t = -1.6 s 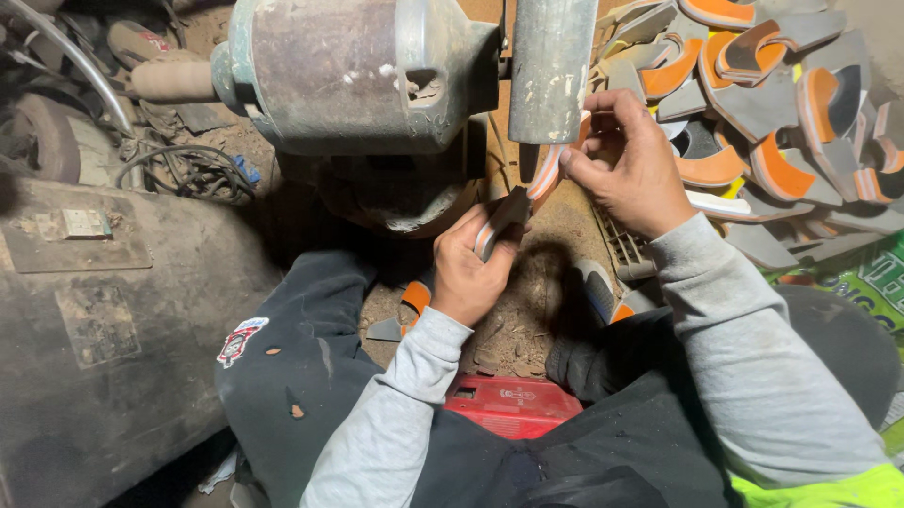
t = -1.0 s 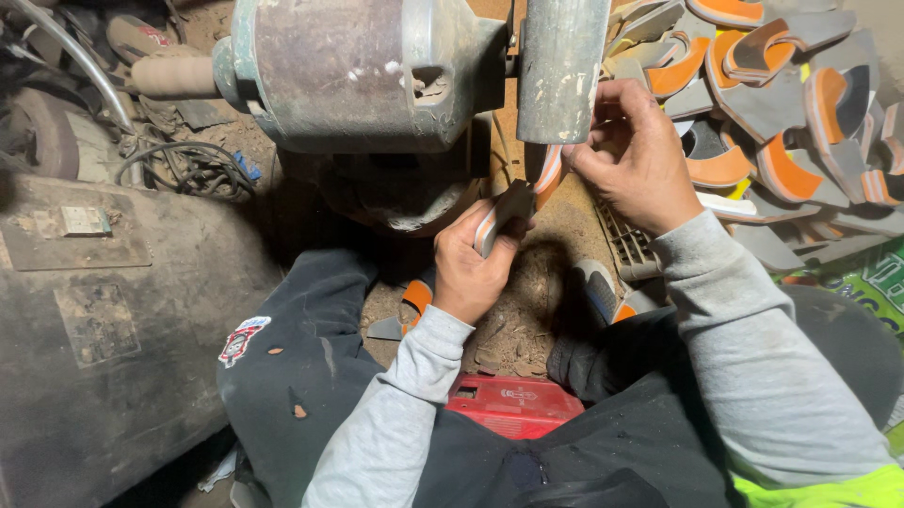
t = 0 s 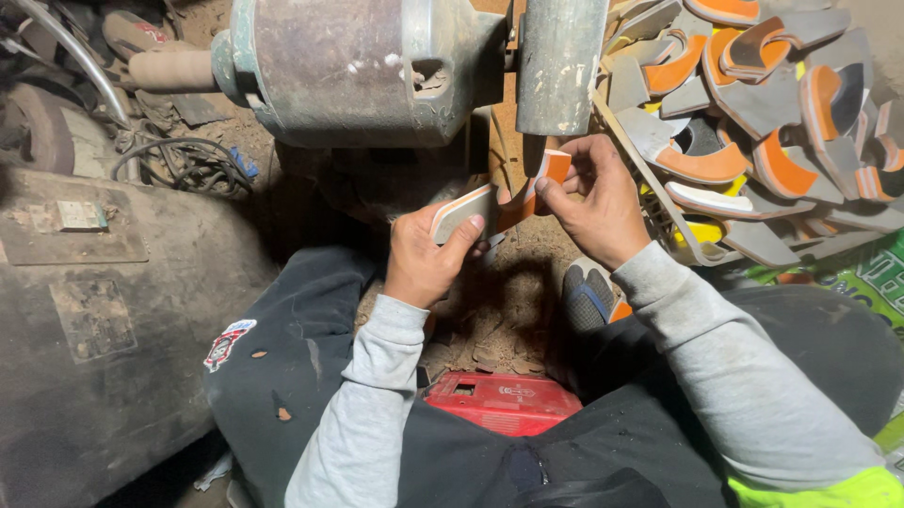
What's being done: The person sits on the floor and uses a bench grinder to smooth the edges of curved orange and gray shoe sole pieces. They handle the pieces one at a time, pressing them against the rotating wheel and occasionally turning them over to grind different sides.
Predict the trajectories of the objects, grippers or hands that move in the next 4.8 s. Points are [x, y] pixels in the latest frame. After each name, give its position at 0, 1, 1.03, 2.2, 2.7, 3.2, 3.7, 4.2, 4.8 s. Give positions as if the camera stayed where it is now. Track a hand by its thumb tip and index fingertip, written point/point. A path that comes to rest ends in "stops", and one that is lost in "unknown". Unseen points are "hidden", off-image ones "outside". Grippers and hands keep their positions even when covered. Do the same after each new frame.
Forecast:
curved orange and gray sole piece: [511, 212] [545, 226] [544, 223] [517, 260] [539, 261] [670, 260] hidden hidden hidden
curved orange and gray sole piece: [421, 298] [421, 298] [421, 298] [421, 298] [421, 298] [421, 298] [441, 339] [438, 310] [591, 261]
left hand: [481, 217]/[485, 203] [523, 265]/[518, 238] [521, 261]/[517, 234] [488, 267]/[492, 253] [486, 255]/[502, 243] [543, 317]/[537, 301] [465, 321]/[432, 291] [469, 307]/[426, 302] [591, 250]/[595, 225]
right hand: [543, 182]/[563, 156] [585, 208]/[594, 170] [584, 203]/[596, 164] [553, 238]/[566, 211] [594, 220]/[601, 210] [693, 220]/[678, 201] [875, 249]/[847, 247] [727, 295]/[740, 287] [593, 242]/[600, 205]

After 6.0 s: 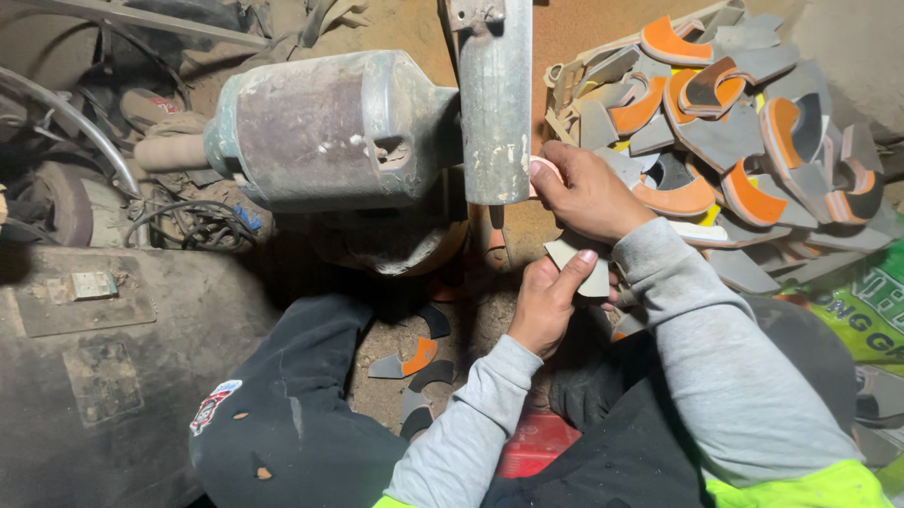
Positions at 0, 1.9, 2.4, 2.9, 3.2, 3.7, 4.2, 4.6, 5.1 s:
curved orange and gray sole piece: [562, 237] [623, 217] [616, 163] [605, 126] [564, 113] [546, 92] [557, 103] [550, 134] [554, 101]
right hand: [528, 165]/[539, 181] [597, 161]/[618, 179] [602, 105]/[621, 125] [583, 74]/[599, 99] [537, 56]/[536, 95] [508, 14]/[511, 36] [517, 19]/[516, 29] [535, 80]/[527, 95] [514, 11]/[517, 28]

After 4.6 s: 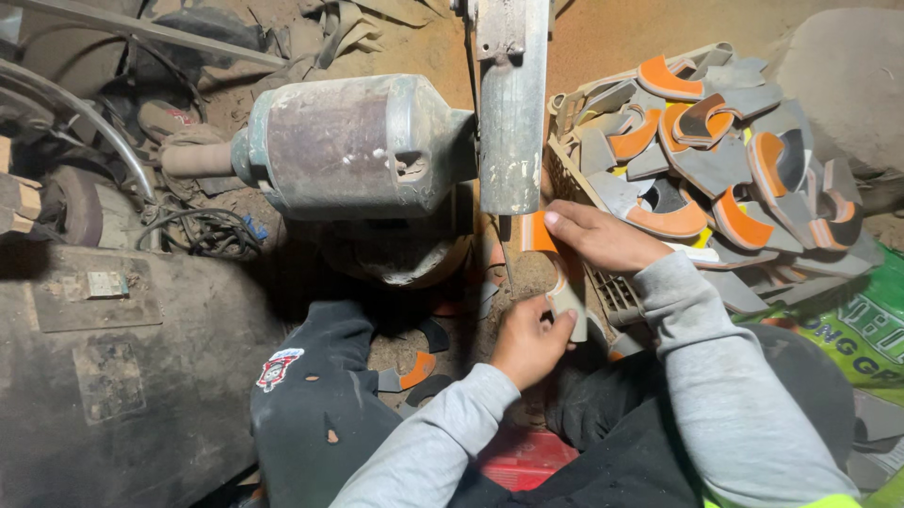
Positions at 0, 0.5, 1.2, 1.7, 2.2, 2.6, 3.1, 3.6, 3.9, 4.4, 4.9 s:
curved orange and gray sole piece: [557, 262] [561, 242] [568, 257] [564, 244] [542, 224] [536, 222] [532, 235] [525, 238] [522, 236] stops
left hand: [572, 314]/[575, 313] [568, 265]/[579, 274] [563, 302]/[552, 296] [618, 288]/[589, 259] [614, 268]/[609, 246] [603, 276]/[603, 251] [577, 280]/[587, 259] [542, 268]/[555, 258] [527, 255]/[545, 250] [525, 242]/[544, 229] [527, 238]/[548, 234]
right hand: [545, 217]/[537, 218] [530, 165]/[531, 169] [571, 225]/[560, 226] [556, 239]/[548, 217] [541, 222]/[538, 197] [528, 217]/[544, 210] [534, 202]/[525, 196] [521, 195]/[514, 184] [528, 197]/[518, 180] [515, 196]/[518, 176] [514, 191]/[519, 172]

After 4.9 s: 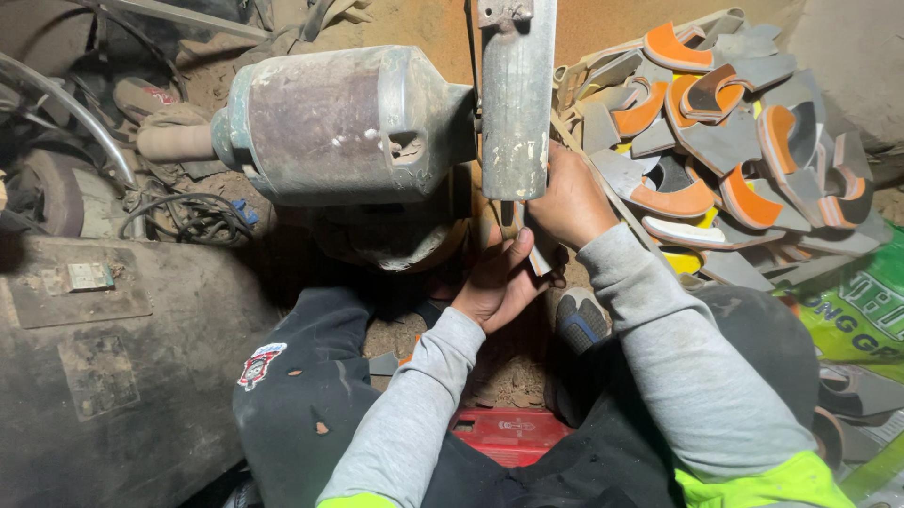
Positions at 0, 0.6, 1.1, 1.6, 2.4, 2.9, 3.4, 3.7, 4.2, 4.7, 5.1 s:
curved orange and gray sole piece: [524, 223] [560, 255] [576, 259] [553, 230] [538, 243] [531, 228] [534, 217] [550, 240] [623, 296] [608, 298] [597, 249]
left hand: [528, 232]/[551, 225] [597, 306]/[599, 286] [621, 318]/[598, 289] [631, 294]/[621, 264] [564, 282]/[577, 267] [534, 249]/[549, 247] [534, 236]/[550, 237] [561, 274]/[572, 256] [645, 337]/[605, 310] [637, 330]/[632, 318] [646, 291]/[656, 274]
right hand: [514, 179]/[519, 156] [568, 230]/[555, 196] [580, 257]/[569, 227] [553, 227]/[549, 203] [535, 205]/[526, 188] [530, 186]/[529, 164] [524, 176]/[529, 152] [554, 200]/[540, 175] [623, 257]/[600, 252] [614, 266]/[614, 252] [594, 252]/[611, 229]

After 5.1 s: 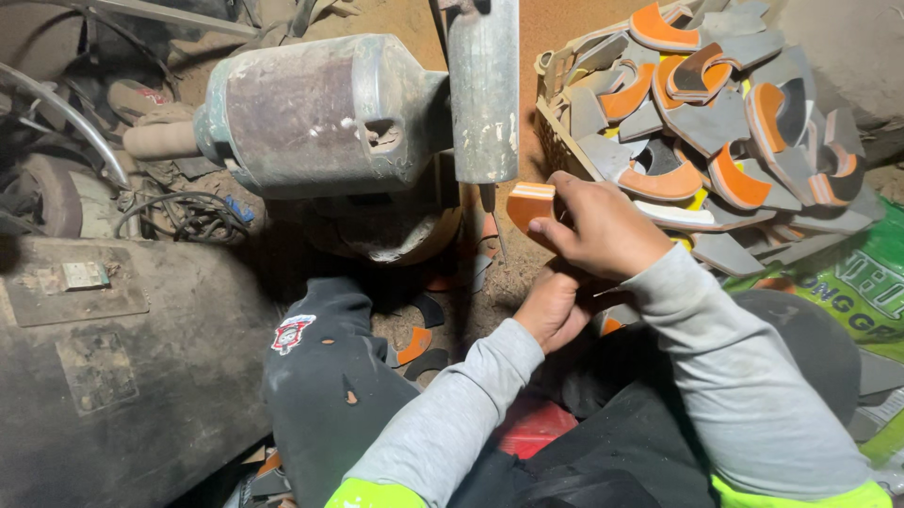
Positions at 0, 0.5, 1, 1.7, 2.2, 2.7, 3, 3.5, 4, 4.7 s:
curved orange and gray sole piece: [542, 223] [508, 189] [505, 191] [493, 209] [487, 187] [491, 177] [495, 181] [540, 275] [532, 271] [499, 190]
left hand: [594, 263]/[606, 247] [581, 228]/[596, 216] [574, 230]/[584, 212] [519, 247]/[525, 217] [498, 227]/[499, 211] [495, 208]/[494, 208] [496, 207]/[492, 217] [573, 295]/[584, 287] [560, 296]/[559, 283] [576, 249]/[586, 224]
right hand: [533, 225]/[551, 201] [516, 197]/[523, 177] [503, 191]/[517, 160] [485, 160]/[511, 148] [468, 125]/[503, 120] [465, 101]/[501, 99] [461, 103]/[501, 101] [508, 228]/[518, 229] [532, 243]/[530, 221] [502, 194]/[507, 171]

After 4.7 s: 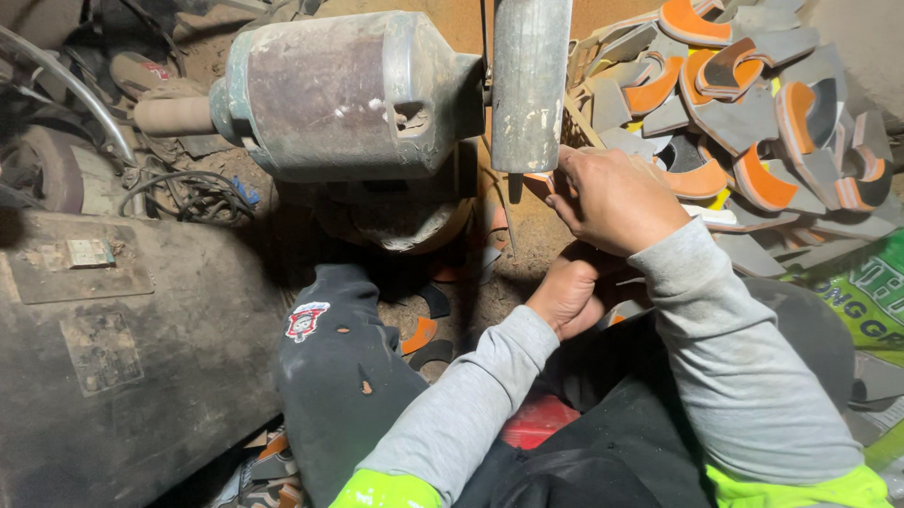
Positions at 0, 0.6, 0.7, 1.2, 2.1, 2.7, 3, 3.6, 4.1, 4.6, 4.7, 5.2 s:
curved orange and gray sole piece: [545, 192] [543, 193] [541, 195] [539, 208] [541, 178] [570, 268] [557, 251] [553, 209] [542, 195] [525, 208] [523, 199] [528, 170]
left hand: [621, 255]/[631, 230] [606, 259]/[617, 223] [601, 261]/[613, 225] [568, 252]/[573, 225] [537, 213]/[544, 203] [598, 302]/[604, 289] [569, 280]/[563, 264] [630, 228]/[642, 211] [602, 232]/[615, 223] [540, 229]/[554, 226] [535, 224]/[549, 218] [535, 188]/[549, 188]
right hand: [552, 197]/[559, 173] [542, 183]/[562, 162] [541, 181]/[560, 160] [541, 153]/[555, 134] [525, 92]/[555, 95] [565, 215]/[569, 225] [581, 217]/[567, 210] [546, 191]/[544, 164] [536, 169]/[548, 148] [513, 146]/[541, 143] [510, 135]/[537, 140] [506, 105]/[544, 107]

